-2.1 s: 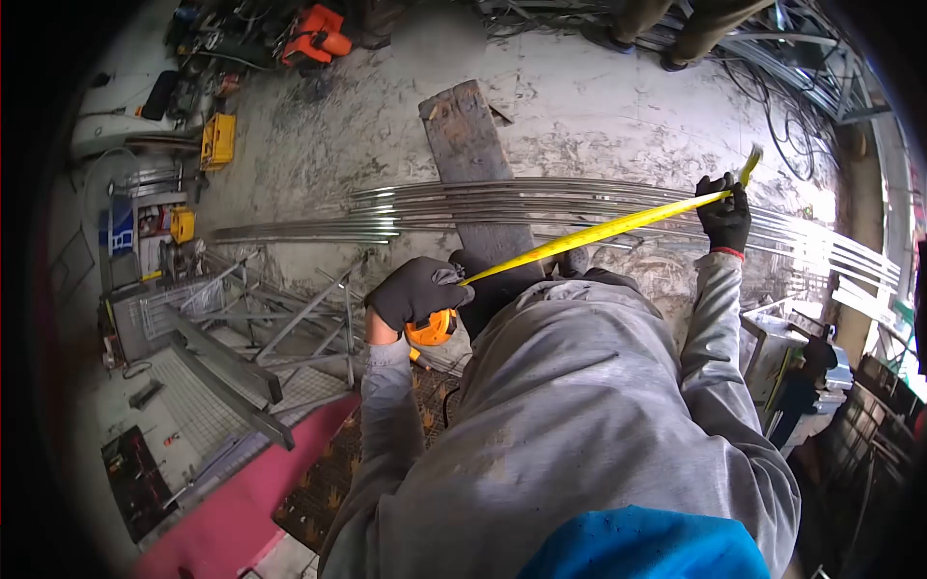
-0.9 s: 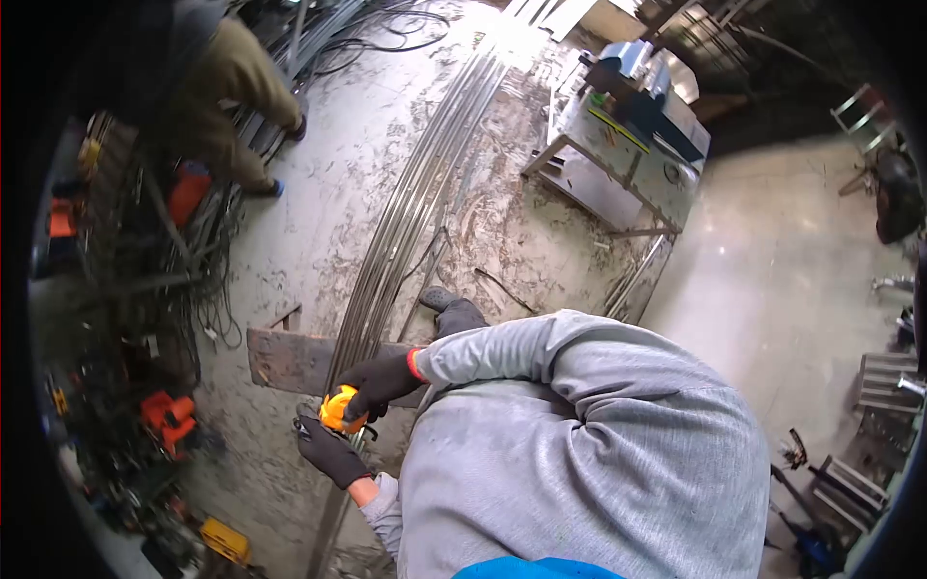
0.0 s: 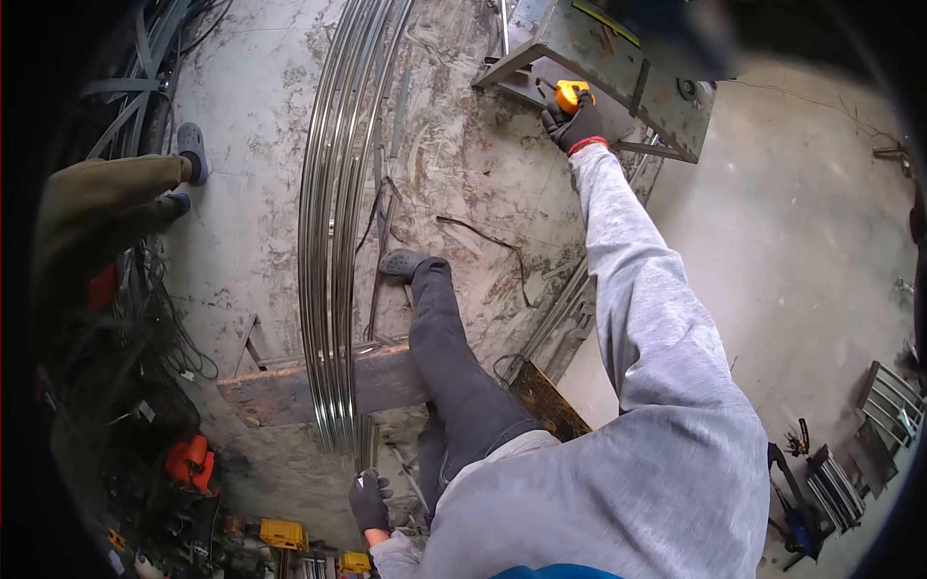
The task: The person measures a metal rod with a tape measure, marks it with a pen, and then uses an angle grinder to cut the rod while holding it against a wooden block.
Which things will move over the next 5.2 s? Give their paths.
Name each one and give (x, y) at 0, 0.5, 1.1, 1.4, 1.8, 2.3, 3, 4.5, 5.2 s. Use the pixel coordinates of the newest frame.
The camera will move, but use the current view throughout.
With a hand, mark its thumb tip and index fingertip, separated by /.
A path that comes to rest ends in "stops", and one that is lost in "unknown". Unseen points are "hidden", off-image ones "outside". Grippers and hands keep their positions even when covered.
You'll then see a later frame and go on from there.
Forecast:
orange tape measure: (572, 96) (621, 60) stops
white marker pen: (361, 482) (369, 463) (311, 409) (298, 376) (396, 449) (418, 487) (446, 532) (536, 197) (616, 75)
left hand: (368, 473)/(374, 472) (372, 455)/(380, 459) (306, 418)/(307, 421) (295, 388)/(289, 388) (380, 484)/(375, 480) (424, 537)/(409, 541) outside/(466, 574) (470, 491)/(467, 478) unknown
right hand: (583, 89)/(569, 93) (609, 96)/(601, 99) (475, 311)/(480, 296) (572, 334)/(580, 319) (388, 426)/(386, 418) (406, 539)/(407, 534) (455, 576)/(453, 569) (571, 268)/(574, 262) (628, 99)/(620, 98)

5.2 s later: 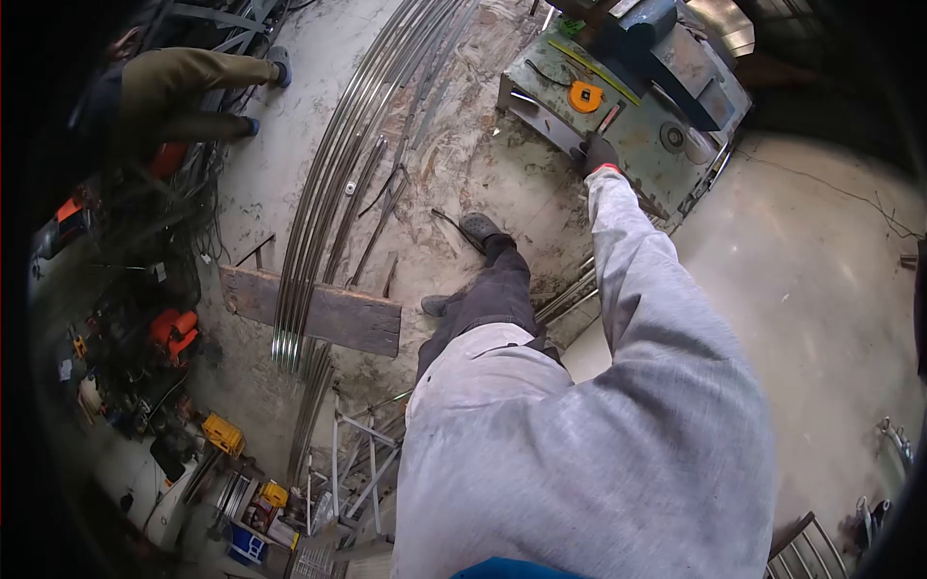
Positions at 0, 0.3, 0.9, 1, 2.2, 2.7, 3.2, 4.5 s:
yellow angle grinder: (417, 404) (417, 404) (417, 404) (417, 404) (417, 404) (419, 404) (409, 422) (286, 444)
left hand: (208, 59)/(202, 49) (220, 58)/(212, 48) (452, 467)/(449, 461) (464, 467)/(463, 460) (434, 410)/(445, 415) (421, 394)/(428, 394) (418, 416)/(420, 411) (340, 447)/(338, 439)
right hand: (588, 135)/(585, 134) (548, 182)/(549, 190) (537, 239)/(533, 239) (530, 218)/(525, 216) (363, 366)/(355, 369) (368, 339)/(360, 341) (368, 353)/(361, 354) (301, 461)/(297, 449)

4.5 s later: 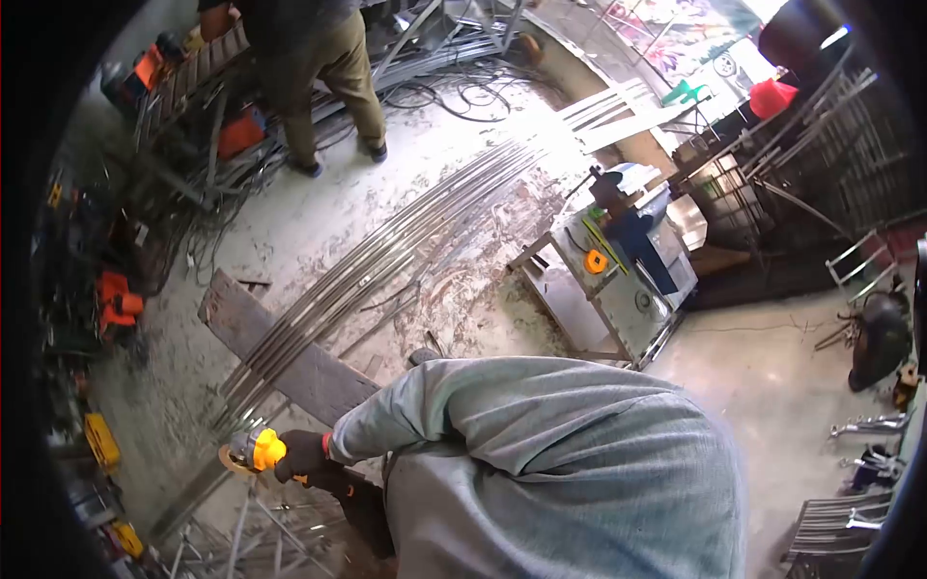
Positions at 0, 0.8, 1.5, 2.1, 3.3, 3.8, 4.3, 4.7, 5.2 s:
yellow angle grinder: (265, 450) (301, 449) (319, 488) (318, 457) (301, 412) stops
long shiny metal rod: hidden hidden (300, 340) (303, 337) (296, 354) (299, 354) (293, 356) stops
left hand: (335, 479)/(330, 473) (369, 489)/(350, 495) (350, 487)/(345, 494) (341, 460)/(336, 466) (322, 420)/(312, 427) stops
right hand: (281, 476)/(275, 463) (312, 477)/(319, 471) (335, 450)/(336, 442) (304, 349)/(298, 341) (292, 379)/(284, 376) stops

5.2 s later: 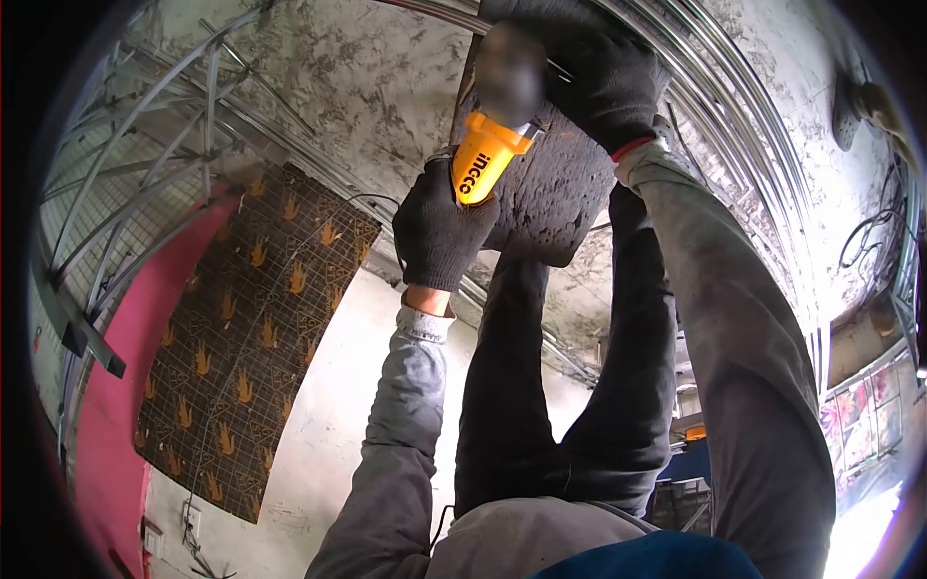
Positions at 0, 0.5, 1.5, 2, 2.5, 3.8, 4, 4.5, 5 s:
yellow angle grinder: (488, 145) (493, 144) (488, 144) (438, 153) (439, 144) (484, 140) stops
long shiny metal rod: (674, 156) (680, 161) (684, 167) (730, 229) (729, 210) (703, 161) stops
left hand: (490, 190)/(460, 169) (492, 193)/(460, 170) (486, 191)/(454, 169) (463, 202)/(424, 171) (468, 197)/(430, 169) (486, 189)/(451, 164) stops
right hand: (542, 70)/(552, 48) (544, 71)/(550, 45) (551, 70)/(558, 35) (410, 182)/(448, 184) (546, 88)/(583, 56) (544, 75)/(554, 47) stops

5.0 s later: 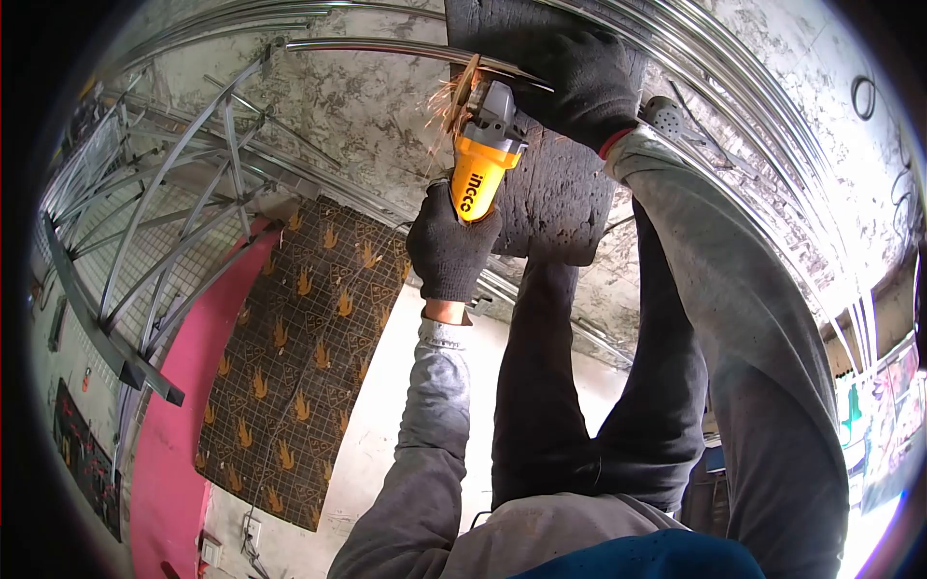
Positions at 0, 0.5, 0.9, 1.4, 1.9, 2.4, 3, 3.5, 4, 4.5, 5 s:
left hand: (493, 206)/(459, 187) (492, 206)/(454, 185) (493, 207)/(456, 185) (493, 208)/(456, 187) (494, 208)/(457, 186) (492, 208)/(458, 194) (493, 195)/(461, 168) (496, 202)/(458, 178) stops

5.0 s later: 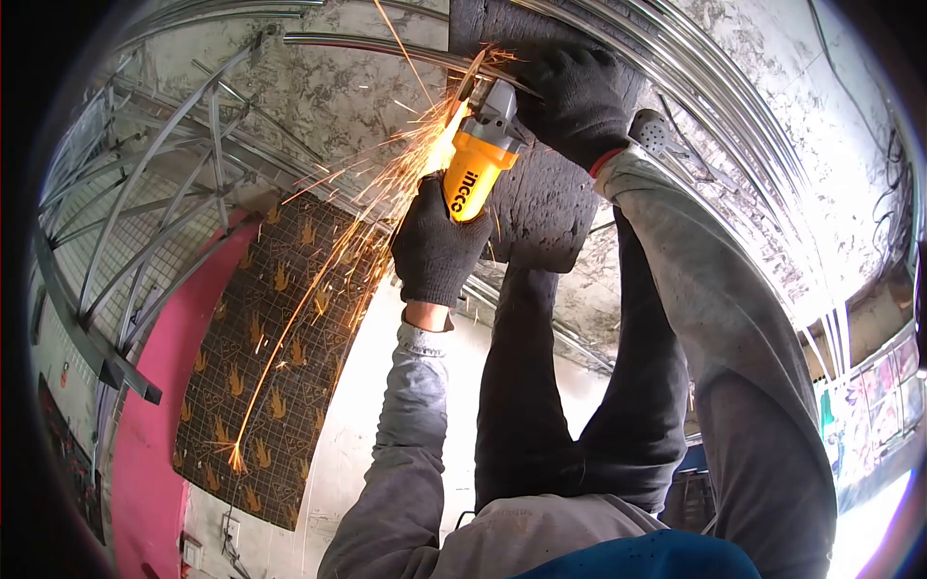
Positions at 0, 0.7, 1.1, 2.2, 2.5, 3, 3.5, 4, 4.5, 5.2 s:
yellow angle grinder: (481, 158) (483, 157) (481, 157) (483, 154) (483, 153) (484, 152) (484, 153) (485, 151) (484, 153) (413, 267)
long shiny metal rod: (668, 169) (667, 169) (666, 167) (666, 167) (669, 167) (669, 166) (670, 167) (670, 168) (671, 166) (702, 204)
left hand: (480, 212)/(448, 184) (483, 211)/(448, 182) (483, 213)/(449, 183) (483, 209)/(448, 183) (488, 207)/(451, 183) (485, 209)/(451, 182) (484, 210)/(450, 184) (483, 208)/(450, 185) (486, 210)/(450, 184) (434, 308)/(404, 297)
right hand: (527, 95)/(516, 61) (522, 95)/(514, 63) (520, 94)/(511, 61) (516, 92)/(507, 59) (519, 94)/(510, 59) (518, 90)/(507, 57) (517, 91)/(508, 59) (516, 90)/(503, 55) (519, 93)/(514, 61) (619, 136)/(620, 116)

